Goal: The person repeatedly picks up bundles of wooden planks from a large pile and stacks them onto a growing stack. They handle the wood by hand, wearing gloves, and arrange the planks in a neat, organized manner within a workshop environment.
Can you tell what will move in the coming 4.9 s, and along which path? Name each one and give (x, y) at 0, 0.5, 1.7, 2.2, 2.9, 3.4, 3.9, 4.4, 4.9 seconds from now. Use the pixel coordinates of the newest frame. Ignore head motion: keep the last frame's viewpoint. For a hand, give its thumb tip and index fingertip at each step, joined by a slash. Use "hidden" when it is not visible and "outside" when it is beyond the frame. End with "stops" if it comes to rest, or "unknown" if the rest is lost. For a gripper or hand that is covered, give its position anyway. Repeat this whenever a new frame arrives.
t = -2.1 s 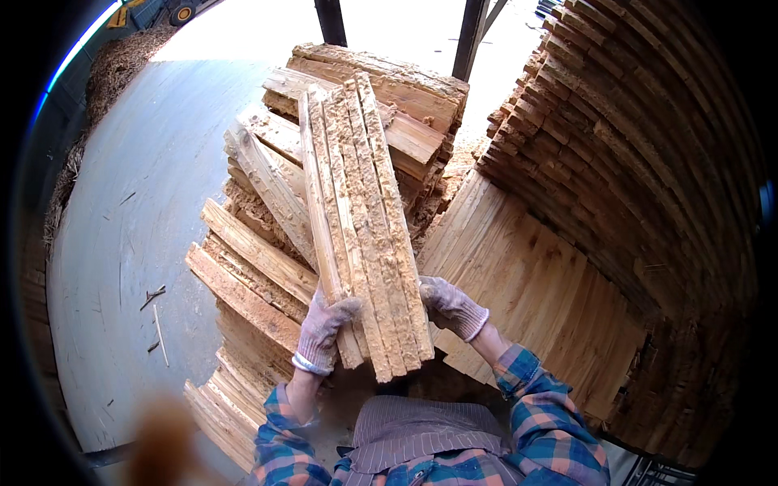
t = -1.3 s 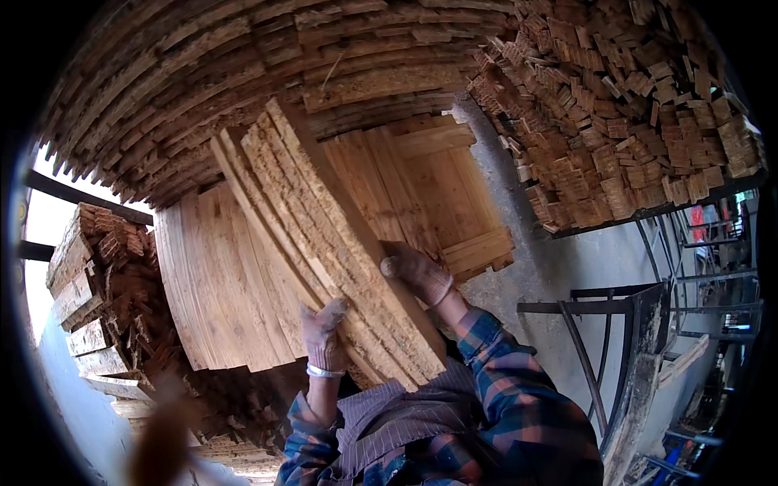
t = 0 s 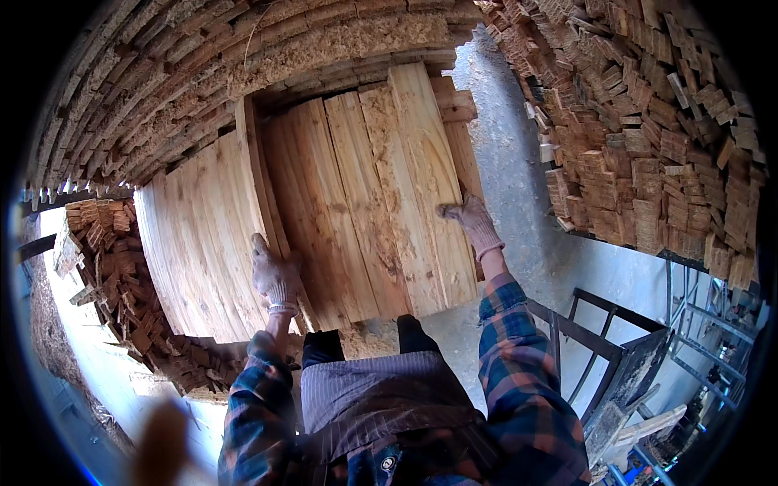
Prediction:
bundle of rough wooden planks: (416, 194) (423, 186) (400, 180) stops
narrow wooden plank: hidden hidden (424, 298) (516, 222) (482, 195) (460, 188) (248, 252) (173, 184) (177, 190)
pale wooden plank: (261, 213) (257, 210) (241, 237) (226, 352) (261, 341) (299, 340) (275, 353) (237, 388) (181, 341)
left hand: (285, 258)/(252, 244) (287, 255)/(252, 238) (258, 245)/(250, 244) (247, 362)/(243, 357) (266, 347)/(262, 343) (307, 335)/(304, 330) (296, 344)/(293, 340) (274, 395)/(270, 384) (233, 342)/(228, 345)
right hand: (436, 210)/(444, 190) (462, 203)/(490, 158) (430, 297)/(429, 291) (524, 229)/(521, 224) (488, 202)/(490, 186) (473, 217)/(475, 193) (308, 269)/(272, 235) (197, 192)/(179, 173) (248, 335)/(217, 307)

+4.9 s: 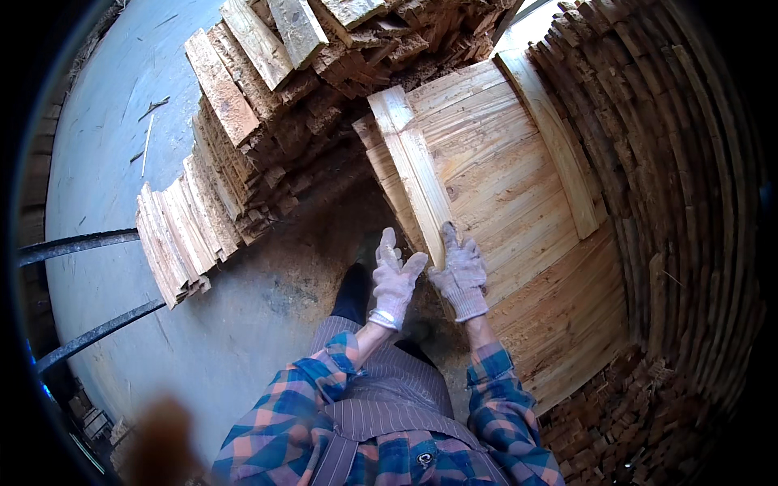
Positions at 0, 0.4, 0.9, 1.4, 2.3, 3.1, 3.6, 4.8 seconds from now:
pale wooden plank: (411, 182) (422, 214) (432, 223) (431, 223) (425, 196) stops
tan wooden plank: (423, 194) (513, 282) (522, 365) (521, 367) (515, 361) stops
left hand: (423, 260)/(395, 237) (417, 266)/(460, 239) (417, 258)/(461, 223) (420, 257)/(462, 226) (320, 281)/(295, 256) (174, 301)/(175, 305) (188, 276)/(184, 276) (208, 300)/(229, 295)
right hand: (433, 275)/(455, 225) (511, 366)/(537, 328) (505, 386)/(523, 359) (518, 369)/(520, 349) (415, 345)/(427, 316) (187, 276)/(197, 260) (205, 250)/(212, 246) (244, 276)/(258, 278)

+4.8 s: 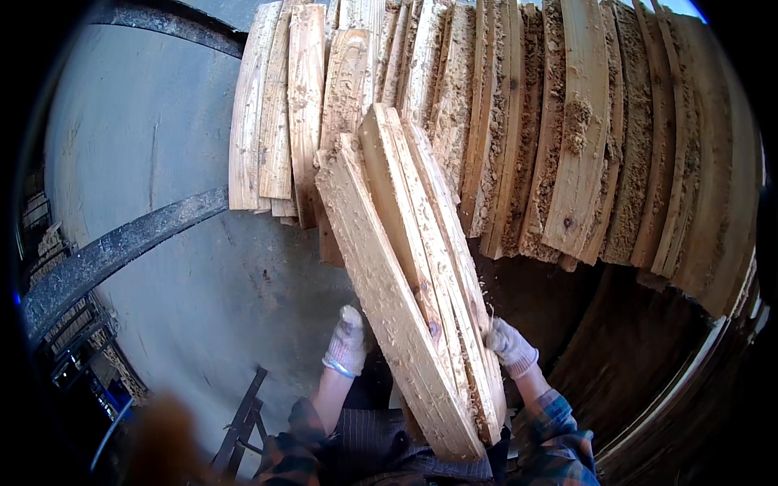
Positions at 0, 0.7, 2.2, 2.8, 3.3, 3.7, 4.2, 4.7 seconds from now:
bundle of wooden planks: (413, 286) (667, 431) (660, 420) (666, 403) (657, 402) (661, 418) (609, 479) (568, 472)
tan wooden plank: hidden hidden (612, 449) (635, 439) stops
light flat wooden plank: hidden hidden (674, 395) (690, 383) (704, 355) stops
left hand: (340, 289)/(368, 279) (551, 391)/(556, 356) (670, 408)/(694, 384) (679, 405)/(696, 381) (692, 373)/(715, 352) (685, 393)/(678, 386) (629, 458)/(624, 453) (610, 458)/(626, 435)
right hand: (478, 321)/(467, 311) (587, 474)/(605, 423) (584, 465)/(602, 455) (637, 445)/(638, 431) (625, 413)/(629, 402) (657, 424)/(642, 412) (598, 484)/(597, 474) (557, 485)/(553, 483)

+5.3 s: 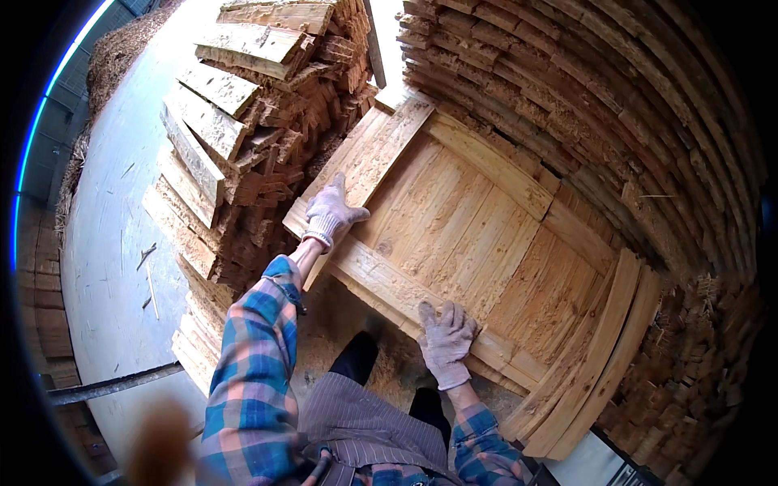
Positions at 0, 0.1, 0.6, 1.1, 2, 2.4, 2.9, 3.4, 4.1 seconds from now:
light flat wooden plank: (368, 180) (361, 173) (351, 156) (316, 175) (235, 254) hidden hidden hidden hidden
left hand: (363, 214)/(337, 174) (354, 208)/(330, 169) (359, 176)/(335, 142) (371, 201)/(339, 160) (261, 413)/(273, 415) (254, 402)/(268, 398) (249, 405)/(255, 395) (243, 394)/(249, 386) (226, 377)/(229, 371)
right hand: (421, 339)/(431, 302) (429, 340)/(439, 302) (434, 339)/(450, 300) (456, 333)/(464, 288) (291, 401)/(293, 389) (254, 378)/(259, 372) (241, 378)/(243, 360) (243, 372)/(242, 352) (230, 364)/(239, 345)

